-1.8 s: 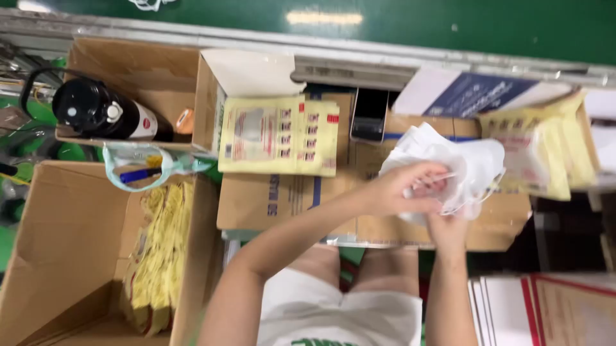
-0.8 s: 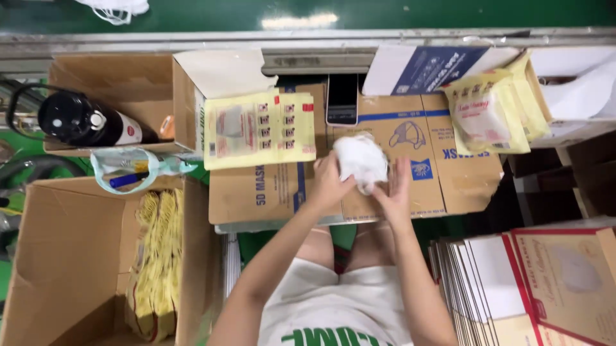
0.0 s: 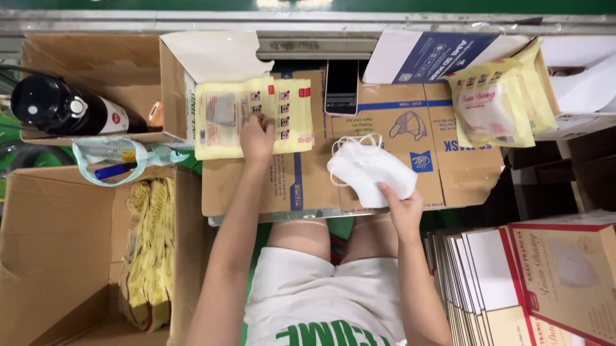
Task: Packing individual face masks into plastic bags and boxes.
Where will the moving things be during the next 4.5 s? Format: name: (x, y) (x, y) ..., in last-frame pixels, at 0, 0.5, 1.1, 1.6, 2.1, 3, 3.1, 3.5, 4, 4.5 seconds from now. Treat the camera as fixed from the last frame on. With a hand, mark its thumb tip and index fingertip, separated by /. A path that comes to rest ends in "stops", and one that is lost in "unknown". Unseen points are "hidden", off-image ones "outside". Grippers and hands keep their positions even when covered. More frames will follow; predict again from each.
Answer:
stack of white face masks: (372, 173) (373, 185) (396, 180) (395, 194) (376, 217) hidden hidden hidden hidden hidden
yellow plastic mask bag: (236, 118) (337, 128) (353, 144) (368, 182) (338, 204) (353, 198) (362, 192) (474, 108) (464, 97) (463, 101)
left hand: (271, 121)/(262, 120) (350, 173)/(353, 162) (367, 184)/(366, 179) (369, 190)/(364, 160) (365, 202)/(351, 191) (366, 188)/(363, 181) (360, 178)/(359, 173) (356, 185)/(353, 160) (353, 184)/(353, 162) (345, 183)/(345, 160)
right hand: (382, 186)/(388, 174) (375, 184)/(381, 175) (398, 181)/(415, 169) (391, 194)/(408, 174) (385, 210)/(382, 198) (378, 199)/(381, 198) (386, 198)/(394, 181) (483, 120)/(509, 88) (487, 107)/(490, 84) (375, 175)/(376, 168)

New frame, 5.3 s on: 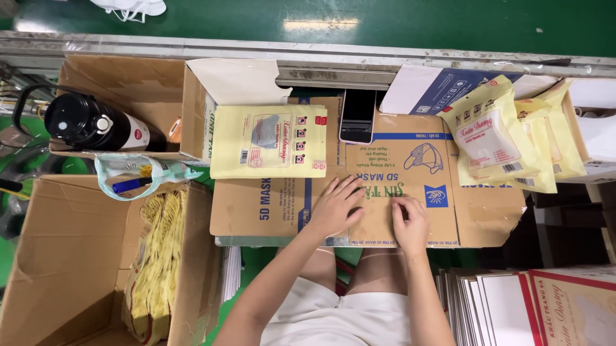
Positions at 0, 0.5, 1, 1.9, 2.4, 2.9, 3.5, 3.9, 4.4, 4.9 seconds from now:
stack of white face masks: (130, 7) (130, 7) (130, 7) (130, 7) (130, 7) (282, 9) (380, 205) (389, 196) (377, 194) (386, 203)
left hand: (362, 212)/(363, 190) (362, 211)/(363, 191) (363, 212)/(365, 191) (364, 212)/(366, 192) (299, 83)/(290, 63) (259, 9)/(258, 10) (368, 227)/(370, 169) (382, 224)/(373, 169) (365, 215)/(356, 184) (297, 150)/(292, 140)
right hand: (395, 204)/(395, 201) (395, 205)/(395, 201) (397, 206)/(398, 203) (400, 209)/(401, 203) (403, 207)/(403, 201) (390, 209)/(391, 205) (371, 232)/(406, 193) (364, 224)/(398, 188) (370, 223)/(405, 192) (393, 220)/(400, 211)

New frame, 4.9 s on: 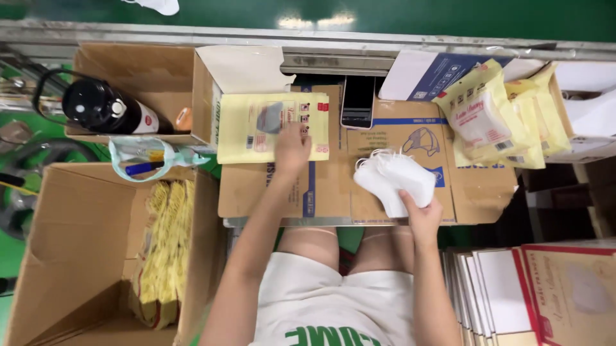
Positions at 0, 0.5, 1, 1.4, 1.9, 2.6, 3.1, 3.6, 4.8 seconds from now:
stack of white face masks: (395, 181) (399, 189) (466, 207) (472, 211) (439, 203) (428, 200) (452, 193) (444, 209) hidden
yellow plastic mask bag: (272, 127) (271, 131) (265, 132) (268, 133) (364, 145) (392, 154) (386, 175) (382, 208) (370, 216)
left hand: (307, 136)/(302, 126) (322, 146)/(311, 140) (308, 139)/(292, 142) (306, 141)/(295, 143) (361, 188)/(367, 180) (372, 171)/(372, 165) (413, 211)/(415, 200) (401, 208)/(393, 199) (381, 203)/(382, 197)
right hand: (402, 197)/(408, 189) (407, 201)/(414, 190) (437, 218)/(435, 206) (437, 218)/(435, 209) (401, 206)/(407, 197) (428, 206)/(431, 196) (428, 199)/(453, 187) (415, 232)/(423, 200) (396, 218)/(397, 214)

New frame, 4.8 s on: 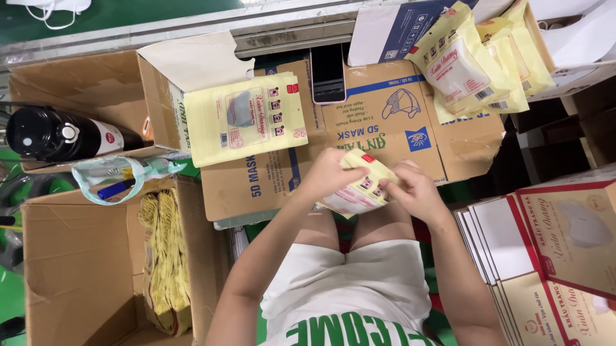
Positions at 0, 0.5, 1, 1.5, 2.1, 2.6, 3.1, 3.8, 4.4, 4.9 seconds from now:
yellow plastic mask bag: (356, 185) (369, 163) (438, 63) (440, 73) stops
left hand: (364, 169)/(365, 163) (354, 150)/(352, 139) (356, 168)/(357, 150) (355, 169)/(356, 153) (353, 168)/(354, 154) (353, 171)/(353, 155) (353, 170)/(355, 153) (354, 169)/(355, 152) (357, 167)/(357, 150) (222, 11)/outside
right hand: (382, 181)/(383, 176) (396, 177)/(408, 148) (456, 69)/(455, 45) (372, 160)/(371, 155) (371, 162)/(369, 158) (370, 162)/(370, 157) (371, 160)/(369, 154) stops

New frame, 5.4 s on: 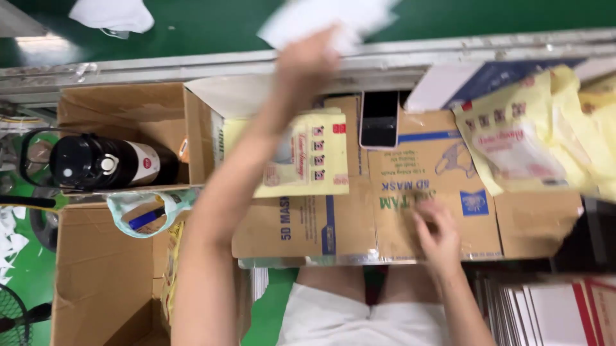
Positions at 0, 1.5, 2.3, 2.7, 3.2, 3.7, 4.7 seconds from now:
stack of white face masks: (327, 21) (414, 214) (441, 220) (428, 231) (449, 274) hidden hidden
yellow plastic mask bag: (294, 154) (294, 154) (271, 151) (415, 181) (400, 248) (382, 271) (422, 250)
left hand: (334, 51)/(339, 25) (398, 221)/(386, 194) (313, 149)/(301, 141) (393, 206)/(391, 190) (412, 255)/(416, 213) (414, 262)/(394, 247) (405, 248)/(414, 223)
right hand: (416, 217)/(417, 207) (404, 232)/(457, 199) (438, 221)/(442, 210) (434, 228)/(450, 204) (437, 254)/(446, 236) (418, 274)/(410, 255) (451, 243)/(447, 239)

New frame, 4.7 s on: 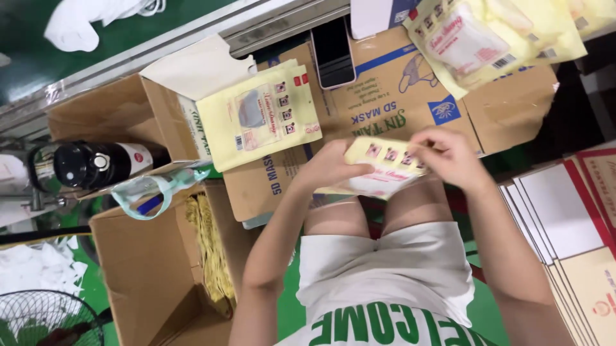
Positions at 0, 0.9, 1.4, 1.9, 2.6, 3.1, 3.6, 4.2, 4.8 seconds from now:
yellow plastic mask bag: (380, 166) (425, 23) (408, 85) (412, 105) outside outside hidden hidden hidden
bunch of filled yellow mask bags: (568, 24) outside hidden hidden outside hidden hidden hidden hidden
left hand: (367, 170)/(371, 147) (471, 30)/(402, 23) (412, 98)/(407, 91) (396, 126)/(389, 110) (554, 80)/(559, 59) (576, 137)/(577, 111) (383, 155)/(385, 140) (368, 151)/(370, 139) (367, 154)/(370, 143)
right hand: (410, 156)/(406, 154) (463, 35)/outside unknown

